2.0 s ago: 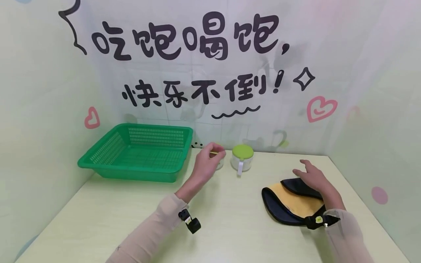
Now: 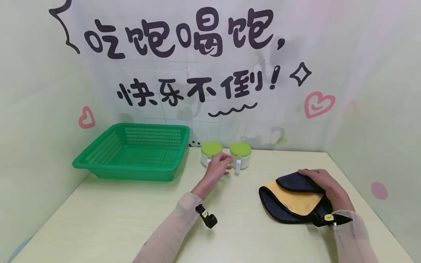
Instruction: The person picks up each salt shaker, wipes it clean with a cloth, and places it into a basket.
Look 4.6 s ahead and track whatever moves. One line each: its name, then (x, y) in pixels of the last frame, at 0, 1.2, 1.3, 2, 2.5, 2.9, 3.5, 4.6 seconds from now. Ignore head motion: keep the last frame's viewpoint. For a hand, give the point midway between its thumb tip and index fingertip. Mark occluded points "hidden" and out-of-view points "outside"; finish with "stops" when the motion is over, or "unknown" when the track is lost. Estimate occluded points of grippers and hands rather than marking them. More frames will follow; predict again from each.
salt shaker with green lid: (240, 156) (240, 156) (240, 156) (239, 160) (238, 161) (236, 160) (241, 149) (250, 148)
navy and yellow cloth: (295, 198) (296, 183) (296, 182) (296, 174) (293, 173) (289, 176) (284, 178) (269, 194)
left hand: (226, 157) (232, 162) (232, 163) (233, 167) (227, 165) (224, 162) (227, 154) (237, 156)
right hand: (295, 172) (289, 157) (289, 154) (296, 149) (295, 147) (291, 150) (282, 148) (247, 166)

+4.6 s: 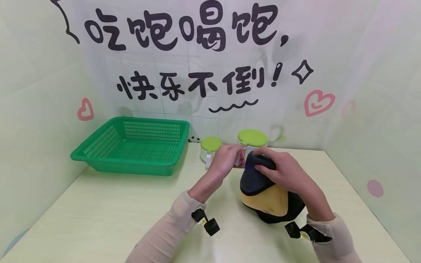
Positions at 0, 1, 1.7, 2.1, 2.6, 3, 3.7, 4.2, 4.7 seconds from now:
left hand: (238, 152) (237, 152) (237, 152) (236, 151) (235, 151) (234, 150) (231, 150) stops
right hand: (248, 162) (247, 166) (249, 164) (247, 170) (249, 165) (247, 169) (250, 162) (245, 170) (248, 163)

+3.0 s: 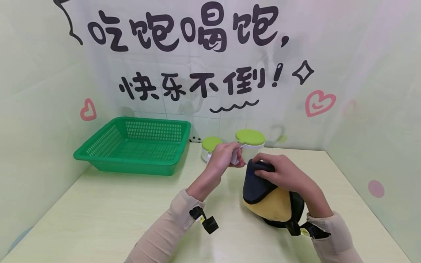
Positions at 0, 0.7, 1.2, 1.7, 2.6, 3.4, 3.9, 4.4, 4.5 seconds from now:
navy and yellow cloth: (272, 194) (269, 186) (271, 196) (268, 189) (267, 187) (268, 186) (272, 196) (267, 188) (269, 191)
right hand: (248, 169) (251, 161) (246, 170) (248, 163) (250, 161) (251, 160) (248, 169) (250, 161) (250, 163)

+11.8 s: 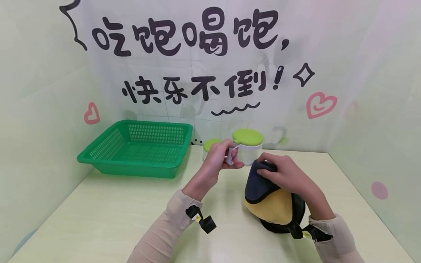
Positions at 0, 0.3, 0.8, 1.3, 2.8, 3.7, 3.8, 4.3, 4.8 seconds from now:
navy and yellow cloth: (273, 197) (274, 196) (273, 194) (270, 186) (278, 199) (278, 197) (278, 197) (275, 187) (277, 194)
right hand: (251, 169) (253, 167) (253, 166) (256, 157) (253, 170) (254, 168) (254, 169) (259, 158) (255, 164)

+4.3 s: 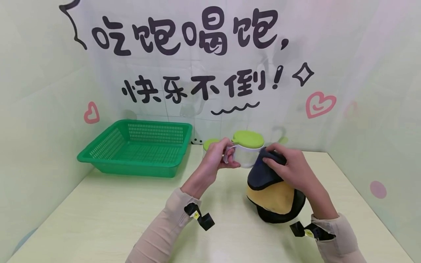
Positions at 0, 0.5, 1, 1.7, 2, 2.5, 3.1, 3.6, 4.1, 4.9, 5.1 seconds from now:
navy and yellow cloth: (274, 186) (276, 193) (279, 198) (276, 188) (278, 191) (281, 200) (279, 187) (280, 191) (283, 197) (282, 188) (284, 197)
right hand: (259, 157) (254, 163) (254, 168) (258, 156) (256, 160) (254, 168) (260, 157) (259, 161) (257, 167) (261, 158) (259, 166)

